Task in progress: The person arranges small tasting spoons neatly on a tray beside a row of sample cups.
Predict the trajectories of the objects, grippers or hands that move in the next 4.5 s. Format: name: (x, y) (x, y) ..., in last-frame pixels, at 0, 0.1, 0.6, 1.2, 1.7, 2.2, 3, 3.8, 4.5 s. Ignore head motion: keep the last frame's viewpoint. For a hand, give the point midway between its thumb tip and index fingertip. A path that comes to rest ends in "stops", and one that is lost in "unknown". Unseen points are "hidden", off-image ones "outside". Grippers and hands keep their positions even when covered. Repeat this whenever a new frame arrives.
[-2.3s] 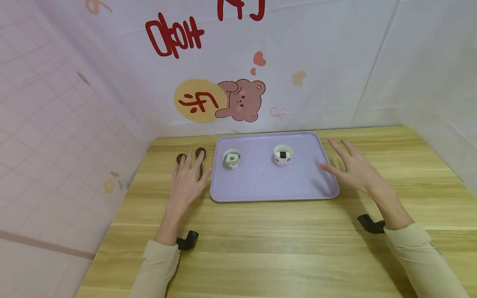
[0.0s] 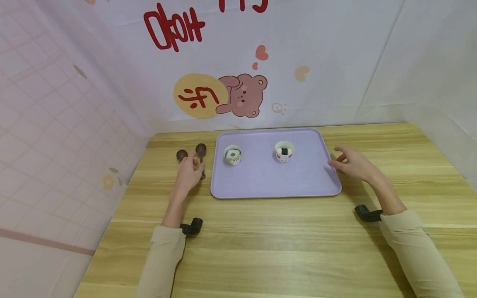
brown plastic tasting spoon: (202, 161) (202, 161) (202, 161) (204, 160) (204, 160) (204, 161) (207, 157) (211, 151) (214, 148)
left hand: (200, 158) (201, 158) (201, 159) (203, 163) (204, 164) (204, 164) (207, 158) (211, 153) (215, 150)

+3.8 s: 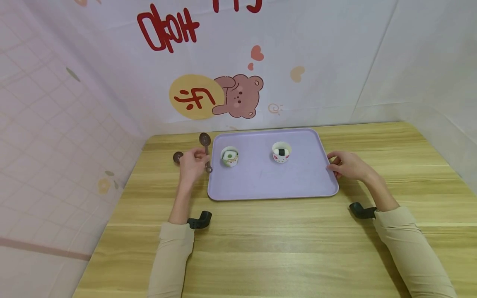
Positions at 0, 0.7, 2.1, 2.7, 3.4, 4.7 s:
brown plastic tasting spoon: (207, 152) (210, 149) (222, 146) (229, 146) (234, 146) (245, 149)
left hand: (208, 154) (211, 151) (223, 149) (229, 149) (235, 149) (246, 151)

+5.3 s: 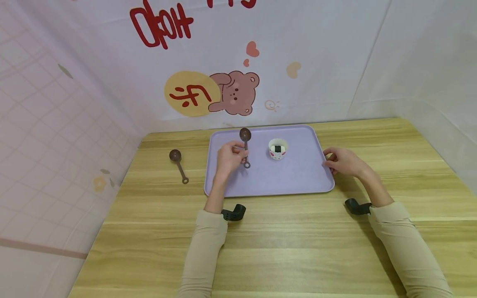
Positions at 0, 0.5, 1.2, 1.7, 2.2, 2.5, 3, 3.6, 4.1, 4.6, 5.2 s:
brown plastic tasting spoon: (246, 147) (249, 149) (252, 151) stops
left hand: (247, 150) (251, 151) (253, 153) (255, 154) (256, 155) (256, 156) (258, 156) (256, 157) (256, 157) (255, 156) (255, 153)

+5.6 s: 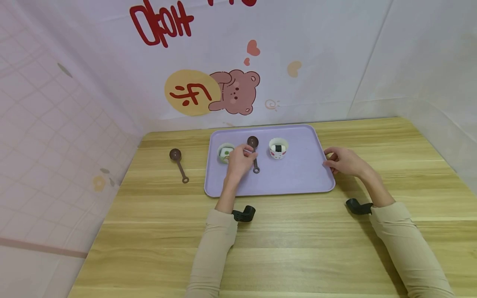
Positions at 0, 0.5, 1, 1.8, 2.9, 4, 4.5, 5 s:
left hand: (256, 152) (256, 150) (254, 147) (245, 146) (233, 146) (213, 148) (205, 151) (198, 154)

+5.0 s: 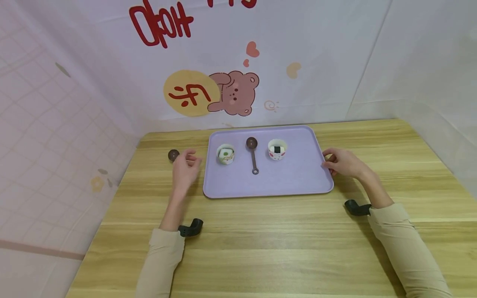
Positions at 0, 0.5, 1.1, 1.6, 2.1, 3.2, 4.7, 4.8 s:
left hand: (197, 155) (189, 157) (181, 159) (174, 162) (173, 164) (176, 167) stops

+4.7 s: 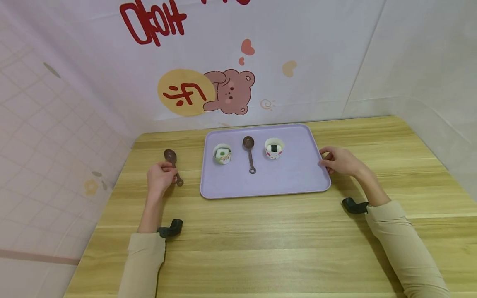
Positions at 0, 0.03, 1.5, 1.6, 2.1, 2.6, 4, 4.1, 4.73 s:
brown plastic tasting spoon: (174, 166) (174, 166) (185, 157) (185, 156) (190, 154) (195, 152) (212, 143) (214, 142) (224, 140)
left hand: (173, 169) (174, 168) (184, 160) (185, 159) (190, 156) (195, 154) (213, 145) (215, 145) (225, 143)

